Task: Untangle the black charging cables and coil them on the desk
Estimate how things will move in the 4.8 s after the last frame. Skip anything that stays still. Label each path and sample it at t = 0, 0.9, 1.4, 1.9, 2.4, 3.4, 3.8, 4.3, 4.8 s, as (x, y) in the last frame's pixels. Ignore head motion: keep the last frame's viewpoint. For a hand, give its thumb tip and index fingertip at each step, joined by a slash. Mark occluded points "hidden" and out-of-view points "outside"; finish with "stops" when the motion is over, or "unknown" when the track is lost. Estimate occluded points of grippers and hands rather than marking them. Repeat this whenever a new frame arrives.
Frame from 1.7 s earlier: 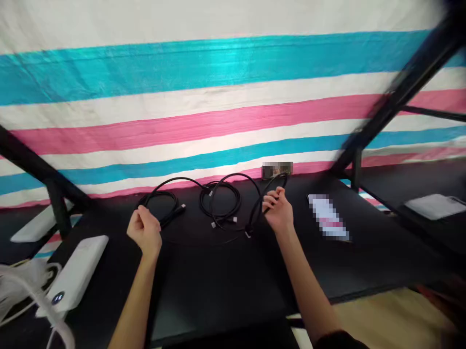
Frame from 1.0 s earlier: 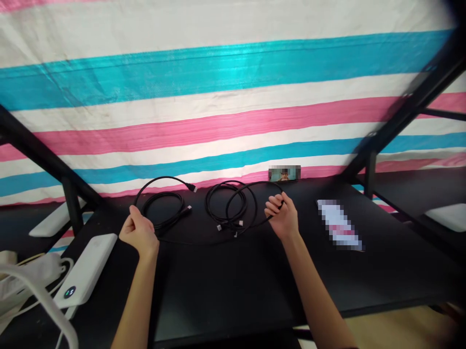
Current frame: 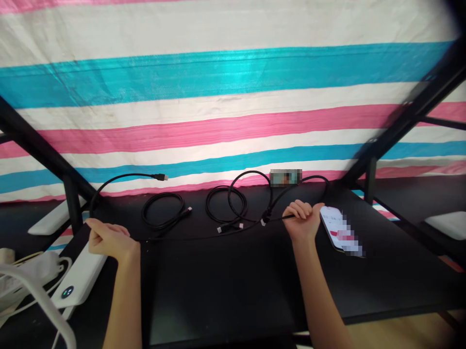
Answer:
black cable with metal plugs: (211, 213) (206, 214) (207, 219) (215, 227) (222, 224) (223, 226) (224, 226) (226, 224) (227, 223)
left hand: (88, 218)/(113, 233) (101, 214)/(118, 234) unknown
right hand: (323, 198)/(311, 217) (293, 194)/(292, 190) (284, 196)/(286, 191) (267, 203)/(263, 199) (264, 199)/(261, 195) (272, 201)/(268, 204) (266, 211)/(269, 213) (276, 198)/(278, 212) (279, 195)/(280, 212)

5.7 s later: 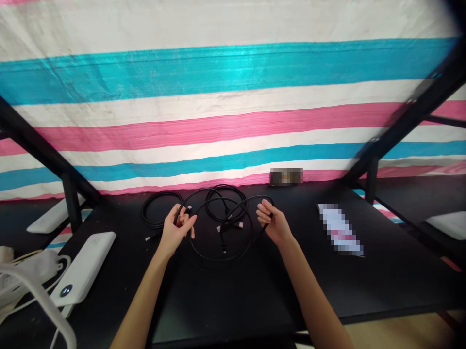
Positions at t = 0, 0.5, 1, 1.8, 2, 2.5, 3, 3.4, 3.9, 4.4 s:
black cable with metal plugs: (223, 225) (222, 225) (228, 220) (222, 230) (223, 230) (223, 231) (225, 226) (224, 229) (222, 233) (230, 218)
left hand: (198, 216)/(183, 218) (197, 216)/(182, 218) (193, 211)/(181, 220) (182, 206)/(182, 221) (180, 205)/(181, 220) (183, 205)/(188, 217) (181, 206)/(190, 209) (217, 242)/(214, 216) (210, 227)/(211, 219) (213, 222)/(207, 213)
right hand: (262, 201)/(271, 211) (264, 200)/(270, 211) (278, 196)/(280, 209) (253, 204)/(248, 208) (251, 205)/(245, 210) (247, 208)/(238, 214) (266, 203)/(259, 217) (257, 205)/(248, 212) (248, 211)/(241, 209) (262, 200)/(252, 203)

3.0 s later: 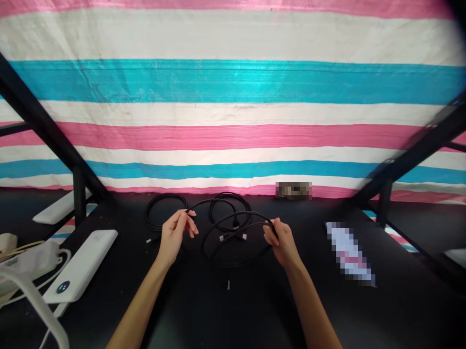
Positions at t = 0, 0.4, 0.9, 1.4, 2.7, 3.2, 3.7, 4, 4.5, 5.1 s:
black cable with metal plugs: (230, 238) (228, 240) (226, 244) (235, 229) (232, 236) (242, 229) (241, 225) (238, 227) (240, 233) (232, 252)
left hand: (187, 212)/(195, 215) (221, 253)/(219, 225) (214, 237)/(215, 228) (217, 231)/(211, 221) (207, 226)/(197, 244) (217, 233)/(221, 247) (218, 230)/(217, 221) (217, 230)/(212, 218) (213, 227)/(212, 229) (206, 249)/(225, 255)
right hand: (274, 218)/(265, 231) (265, 218)/(254, 224) (255, 223)/(246, 221) (270, 214)/(259, 215) (252, 219)/(262, 236) (267, 217)/(275, 236) (269, 216)/(278, 236) (262, 218)/(274, 236) (264, 217)/(276, 236) (257, 220)/(267, 236)

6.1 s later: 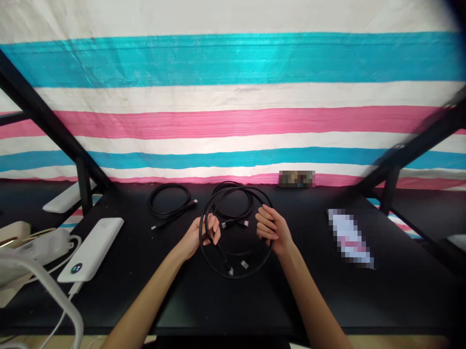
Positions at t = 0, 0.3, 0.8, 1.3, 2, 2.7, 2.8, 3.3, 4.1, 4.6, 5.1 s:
black cable with metal plugs: (237, 232) (238, 232) (238, 232) (236, 230) (235, 235) (236, 231) (237, 227) (247, 213) (231, 236) (228, 262) (227, 251)
left hand: (217, 216)/(213, 232) (216, 215)/(213, 229) (212, 216)/(210, 228) (212, 209)/(211, 224) (236, 262)/(223, 257) (219, 218)/(213, 235) (216, 214)/(214, 225) (228, 244)/(235, 234) (217, 215)/(218, 209) (221, 226)/(222, 221) (219, 217)/(218, 218)
right hand: (262, 206)/(273, 220) (261, 206)/(272, 220) (261, 207)/(273, 221) (261, 207)/(271, 222) (261, 207)/(272, 222) (261, 208)/(271, 223) (262, 208)/(273, 223) (277, 203)/(288, 222) (245, 213)/(249, 202) (235, 224)/(228, 218) (238, 218)/(234, 214)

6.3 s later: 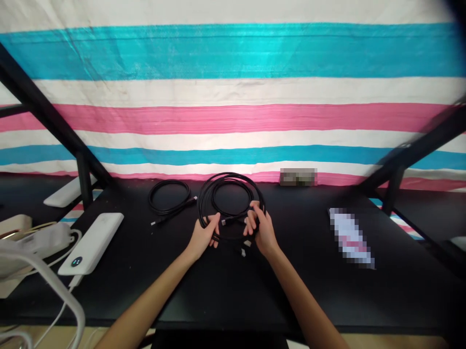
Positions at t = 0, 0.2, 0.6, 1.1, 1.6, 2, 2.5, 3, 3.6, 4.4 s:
black cable with metal plugs: (232, 207) (225, 208) (233, 224) (227, 231) (226, 237) (227, 243) (228, 247) (227, 253) (225, 260) (225, 264)
left hand: (220, 212)/(217, 232) (213, 208)/(205, 227) (223, 221)/(209, 240) (212, 208)/(203, 216) (210, 210)/(211, 204) (217, 211)/(217, 214) (218, 212)/(220, 216) (219, 218)/(217, 220) (220, 221)/(210, 227) (221, 222)/(217, 225)
right hand: (254, 203)/(249, 206) (250, 205)/(243, 209) (251, 203)/(251, 198) (245, 207)/(239, 208) (241, 213)/(241, 200) (242, 213)/(238, 205) (243, 212)/(240, 208) (240, 215)/(234, 211) (233, 221)/(227, 215) (231, 224)/(226, 218)

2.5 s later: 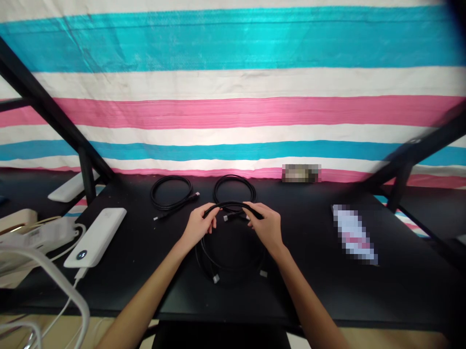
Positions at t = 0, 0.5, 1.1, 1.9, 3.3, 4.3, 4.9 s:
black cable with metal plugs: (230, 242) (230, 248) (227, 255) (228, 259) (237, 218) (228, 206) (237, 206)
left hand: (220, 208)/(222, 212) (221, 214)/(219, 216) (222, 217)/(213, 222) (224, 217)/(219, 221) (222, 218)/(217, 230) (208, 202)/(207, 203) (225, 219)/(219, 203)
right hand: (246, 208)/(242, 203) (242, 211)/(236, 207) (236, 217)/(230, 211) (233, 220)/(228, 213) (262, 198)/(263, 195) (243, 209)/(244, 196) (257, 202)/(255, 197)

